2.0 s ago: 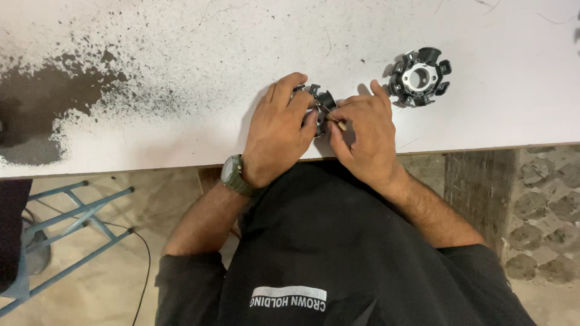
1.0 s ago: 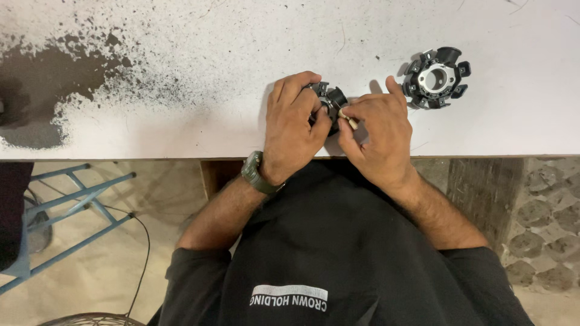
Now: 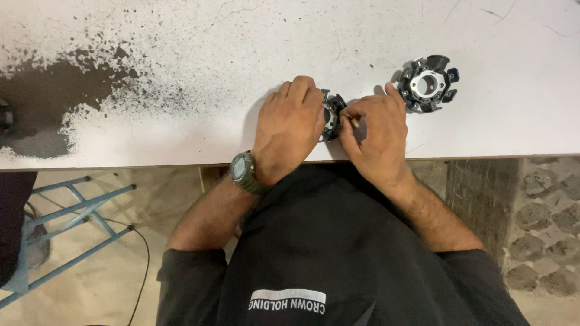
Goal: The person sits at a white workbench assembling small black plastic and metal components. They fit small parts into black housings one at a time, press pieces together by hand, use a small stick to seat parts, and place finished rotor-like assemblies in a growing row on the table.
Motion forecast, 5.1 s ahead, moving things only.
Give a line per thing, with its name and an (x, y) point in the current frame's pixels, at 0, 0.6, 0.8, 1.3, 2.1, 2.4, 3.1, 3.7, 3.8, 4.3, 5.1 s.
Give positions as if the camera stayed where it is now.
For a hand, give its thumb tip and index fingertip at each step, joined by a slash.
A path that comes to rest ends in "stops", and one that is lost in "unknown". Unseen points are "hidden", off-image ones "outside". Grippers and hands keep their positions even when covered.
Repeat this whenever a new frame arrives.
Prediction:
black stator with metal hub: (322, 115) (323, 116) (326, 119) (329, 120) (334, 120) (433, 83) (459, 71) stops
black stator with metal hub: (427, 84) (427, 84) (427, 84) (427, 84) (427, 84) (490, 59) (529, 60) stops
black stator with metal hub: hidden hidden hidden hidden hidden hidden (4, 109) (251, 107) (246, 106) (317, 122) (330, 130)
black stator with metal hub: hidden hidden hidden hidden hidden hidden outside (203, 107) (197, 107) (242, 111) (242, 111)
small blade tool with taped handle: (353, 121) (352, 119) (352, 121) (346, 129) (344, 115) (458, 77) (488, 66) (340, 149) (341, 152) (398, 123) (355, 144)
left hand: (320, 111)/(318, 97) (308, 116)/(311, 106) (317, 121)/(319, 111) (314, 119)/(314, 110) (321, 130)/(319, 124) (254, 140)/(248, 129) outside (262, 132)/(266, 69) (263, 146)/(257, 64) (331, 149)/(322, 71) (326, 133)/(326, 122)
right hand: (346, 119)/(350, 111) (342, 119)/(345, 112) (343, 119)/(345, 112) (337, 125)/(340, 121) (346, 120)/(345, 115) (458, 86)/(464, 81) (486, 79)/(497, 71) (338, 149)/(340, 141) (338, 153)/(339, 146) (396, 129)/(413, 117) (347, 140)/(352, 133)

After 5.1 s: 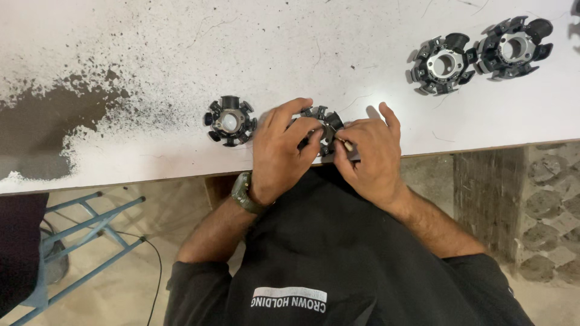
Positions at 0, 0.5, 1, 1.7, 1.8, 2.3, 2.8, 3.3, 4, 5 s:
black stator with metal hub: (320, 132) (321, 132) (323, 132) (323, 134) (322, 132) (320, 129) (327, 132) (327, 132) (327, 134) (386, 62)
black stator with metal hub: (229, 120) (229, 120) (229, 120) (229, 120) (229, 120) (229, 120) (229, 120) (229, 120) (229, 120) (282, 126)
small blade tool with taped handle: (346, 144) (346, 145) (347, 140) (357, 136) (358, 137) (355, 126) (346, 138) (344, 140) (337, 134) (324, 129)
left hand: (317, 135)/(315, 125) (327, 137)/(323, 130) (324, 133)/(321, 126) (323, 133)/(314, 117) (323, 129)/(316, 115) (310, 126)/(312, 116) (316, 123)/(315, 114) (314, 125)/(313, 117) (310, 135)/(307, 129) (296, 135)/(278, 121)
right hand: (339, 141)/(341, 134) (339, 141)/(342, 135) (342, 141)/(343, 135) (351, 132)/(356, 127) (350, 133)/(355, 127) (344, 125)/(347, 119) (338, 136)/(341, 130) (336, 133)/(339, 130) (335, 137)/(335, 134) (322, 132)/(325, 126)

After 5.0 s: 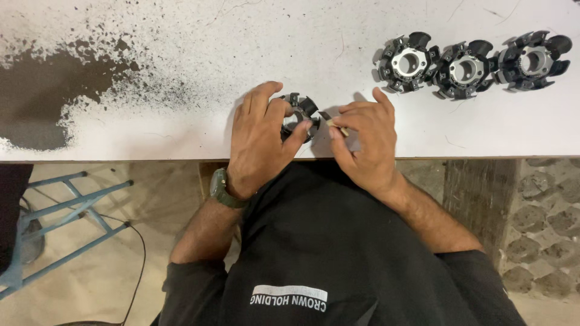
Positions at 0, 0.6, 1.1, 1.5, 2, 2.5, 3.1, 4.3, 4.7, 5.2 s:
small blade tool with taped handle: (335, 125) (328, 126) (323, 130) (323, 129) (328, 129) (327, 129) (334, 131) (329, 131) stops
left hand: (306, 128)/(290, 113) (302, 133)/(301, 117) (300, 121)/(297, 112) (304, 119)/(298, 116) (302, 120)/(296, 117) (298, 119)/(295, 114) (305, 120)/(297, 119) stops
right hand: (333, 128)/(338, 122) (322, 127)/(324, 118) (318, 128)/(317, 120) (316, 127)/(318, 119) (321, 127)/(322, 120) (320, 127)/(320, 118) (324, 130)/(328, 121) (321, 130)/(321, 121) (324, 131)/(324, 123) (321, 127)/(320, 122)

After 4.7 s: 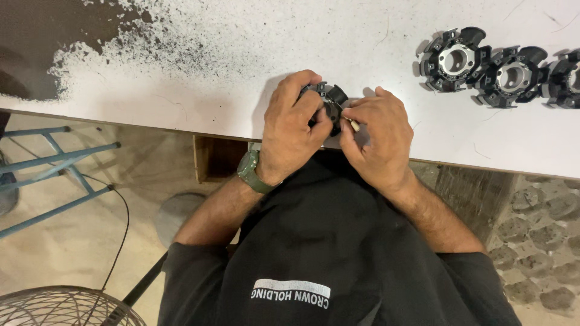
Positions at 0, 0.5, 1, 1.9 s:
small blade tool with taped handle: (353, 124) (350, 122) (366, 117) (357, 117)
left hand: (322, 111)/(320, 104) (324, 110)/(322, 103) (318, 111)/(307, 99) (314, 103)/(315, 95)
right hand: (345, 121)/(347, 113) (342, 117)/(345, 111) (357, 114)/(364, 109) (347, 115)/(353, 107)

